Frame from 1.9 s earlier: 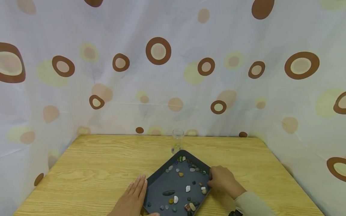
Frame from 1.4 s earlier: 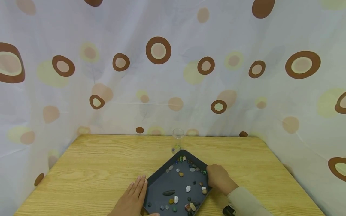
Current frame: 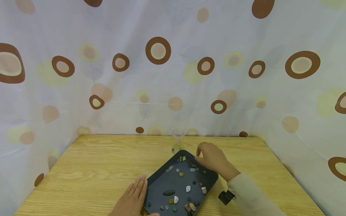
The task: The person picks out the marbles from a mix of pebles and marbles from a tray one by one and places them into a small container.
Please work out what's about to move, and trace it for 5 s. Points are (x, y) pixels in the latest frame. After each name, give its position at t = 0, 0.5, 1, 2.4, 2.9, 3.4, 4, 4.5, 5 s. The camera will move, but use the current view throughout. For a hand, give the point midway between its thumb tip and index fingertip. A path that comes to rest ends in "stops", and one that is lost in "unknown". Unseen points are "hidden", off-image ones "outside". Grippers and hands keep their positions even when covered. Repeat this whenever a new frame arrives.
clear glass marble: (196, 156) (182, 133) (180, 130) hidden hidden hidden hidden hidden hidden
right hand: (199, 156) (185, 133) (183, 128) (183, 131) (186, 126) (195, 136) (206, 166) (207, 172) (207, 173)

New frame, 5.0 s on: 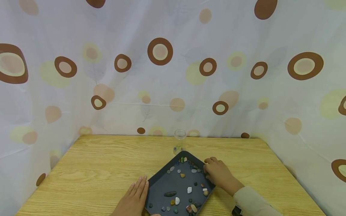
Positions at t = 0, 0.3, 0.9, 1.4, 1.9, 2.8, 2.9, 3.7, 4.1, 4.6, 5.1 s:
green glass marble: (206, 173) (206, 173) (198, 152) (185, 132) (182, 129) hidden hidden hidden hidden hidden hidden
right hand: (209, 174) (209, 174) (199, 151) (188, 132) (184, 129) (183, 133) (184, 132) (183, 133) (189, 132) (202, 160) (206, 170)

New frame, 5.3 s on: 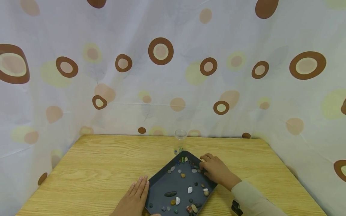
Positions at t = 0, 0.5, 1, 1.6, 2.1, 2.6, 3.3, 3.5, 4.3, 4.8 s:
dark glass marble: (199, 170) (200, 171) (197, 166) (183, 136) (182, 132) hidden hidden hidden hidden hidden
right hand: (206, 170) (206, 170) (201, 165) (187, 137) (185, 132) (185, 133) (185, 133) (186, 133) (194, 148) (195, 163)

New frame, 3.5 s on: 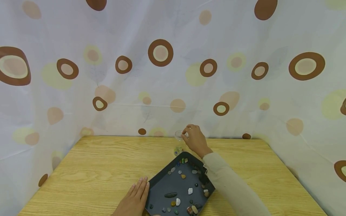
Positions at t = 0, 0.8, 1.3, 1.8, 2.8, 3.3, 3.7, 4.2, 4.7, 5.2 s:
dark green glass marble: (195, 168) (195, 168) (195, 167) (194, 167) (187, 154) (185, 132) (182, 132) (182, 134) hidden hidden
right hand: (186, 134) (194, 149) (195, 164) (195, 166) (191, 154) (188, 133) (185, 132) stops

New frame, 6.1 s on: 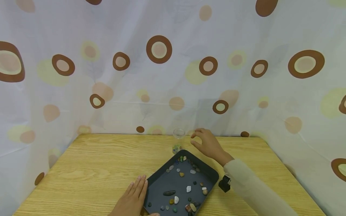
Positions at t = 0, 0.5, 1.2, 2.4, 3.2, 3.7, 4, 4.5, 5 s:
dark glass marble: (194, 166) (193, 165) (193, 164) (190, 151) (178, 131) (177, 132) hidden hidden hidden
right hand: (194, 140) (196, 160) (197, 163) (193, 151) (181, 131) stops

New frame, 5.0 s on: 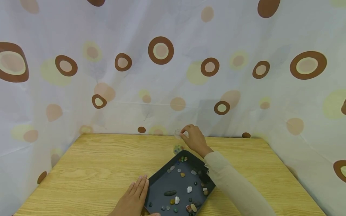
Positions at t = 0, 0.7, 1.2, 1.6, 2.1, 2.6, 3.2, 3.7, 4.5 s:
dark amber glass marble: (190, 162) (190, 162) (189, 162) (189, 162) (189, 162) (188, 160) (189, 161) (189, 160) (185, 140)
right hand: (184, 134) (190, 141) (193, 157) (192, 161) (191, 159) (193, 158) (194, 158) (194, 157) (188, 139)

